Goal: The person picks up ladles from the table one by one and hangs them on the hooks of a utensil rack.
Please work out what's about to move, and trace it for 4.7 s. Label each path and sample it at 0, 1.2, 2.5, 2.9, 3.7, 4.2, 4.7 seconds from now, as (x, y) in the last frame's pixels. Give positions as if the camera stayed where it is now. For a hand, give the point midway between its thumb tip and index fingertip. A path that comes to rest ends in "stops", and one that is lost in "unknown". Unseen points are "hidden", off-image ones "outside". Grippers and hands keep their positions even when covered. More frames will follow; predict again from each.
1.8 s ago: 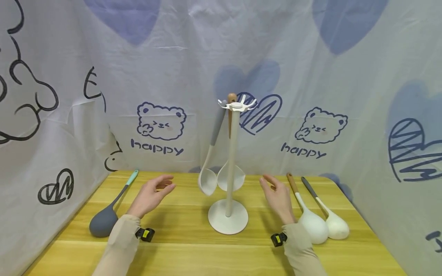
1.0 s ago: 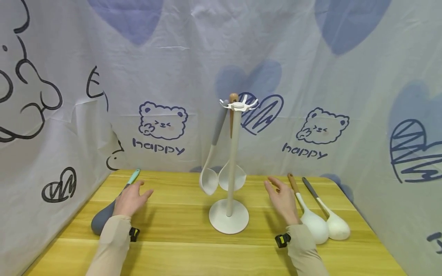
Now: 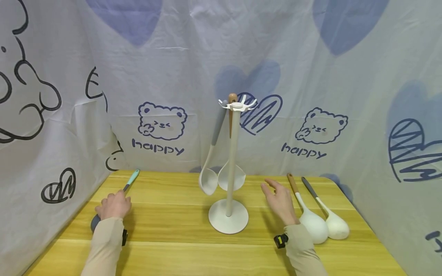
dark ladle with mint handle: (124, 191) (124, 194) (118, 172) (119, 165) (139, 154) (152, 150) (161, 144)
left hand: (130, 195) (124, 197) (121, 180) (123, 179) (140, 168) (153, 165) (163, 163)
right hand: (260, 178) (256, 180) (255, 180) (253, 180) (252, 176) (248, 161) (248, 144)

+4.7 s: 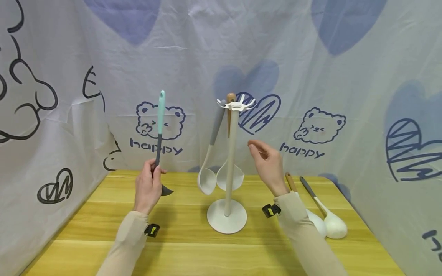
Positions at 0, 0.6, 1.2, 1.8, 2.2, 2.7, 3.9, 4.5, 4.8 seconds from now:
dark ladle with mint handle: (160, 144) (175, 144) (187, 144) (194, 147) (197, 149) (201, 151) (207, 156) (209, 156) (212, 157)
left hand: (162, 162) (175, 162) (185, 162) (190, 164) (193, 166) (195, 168) (202, 172) stops
right hand: (246, 144) (249, 120) (249, 103) (244, 104) (242, 105) (243, 106) (245, 106) (252, 106) (258, 114)

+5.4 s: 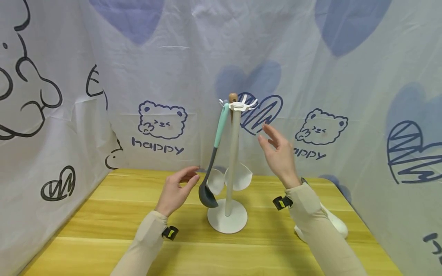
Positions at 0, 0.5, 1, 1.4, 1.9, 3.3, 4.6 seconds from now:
white ladle with wooden handle: (299, 233) (299, 233) (299, 233) (299, 233) (304, 209) (298, 208) (285, 192)
left hand: (200, 172) (195, 172) (188, 172) (186, 172) (186, 172) (187, 173) (191, 170)
right hand: (258, 131) (264, 149) (272, 163) (275, 177) (286, 188) (289, 203) (279, 187)

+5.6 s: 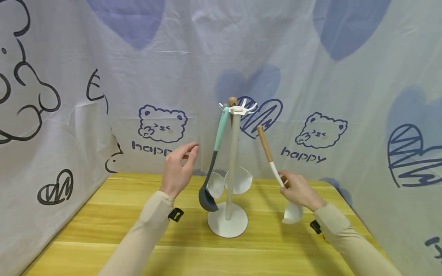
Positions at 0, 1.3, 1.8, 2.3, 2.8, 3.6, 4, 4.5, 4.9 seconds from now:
white ladle with wooden handle: (278, 176) (272, 156) (270, 150) (267, 150) (263, 151) (258, 151) (256, 151) stops
left hand: (199, 146) (221, 111) (227, 106) stops
right hand: (274, 177) (266, 163) (265, 158) (263, 157) (260, 157) (255, 158) (253, 158) stops

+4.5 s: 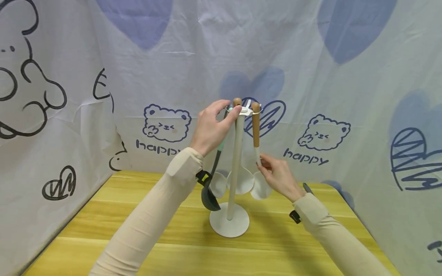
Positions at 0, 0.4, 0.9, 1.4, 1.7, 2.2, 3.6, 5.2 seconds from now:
white ladle with gray handle: (307, 188) (307, 188) (307, 188) (307, 188) (307, 188) (307, 188) (307, 188) (326, 213)
left hand: (234, 107) (234, 107) (233, 106) (229, 106) (225, 108) (215, 119) (190, 156) (183, 175)
right hand: (253, 160) (253, 161) (255, 162) (264, 162) (267, 165) (276, 169) (291, 181) (317, 210)

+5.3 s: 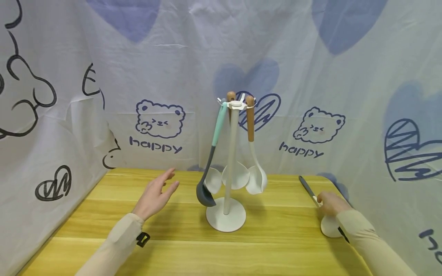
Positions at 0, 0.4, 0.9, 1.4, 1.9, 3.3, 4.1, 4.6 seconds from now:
white ladle with gray handle: (321, 206) (321, 206) (318, 206) (315, 202) (307, 196) (290, 174) (279, 159) (277, 155)
left hand: (178, 172) (178, 173) (179, 172) (179, 173) (180, 172) (189, 154) (198, 131) (209, 117)
right hand: (313, 203) (312, 204) (313, 204) (311, 199) (304, 199) (288, 184) (278, 174) (274, 172)

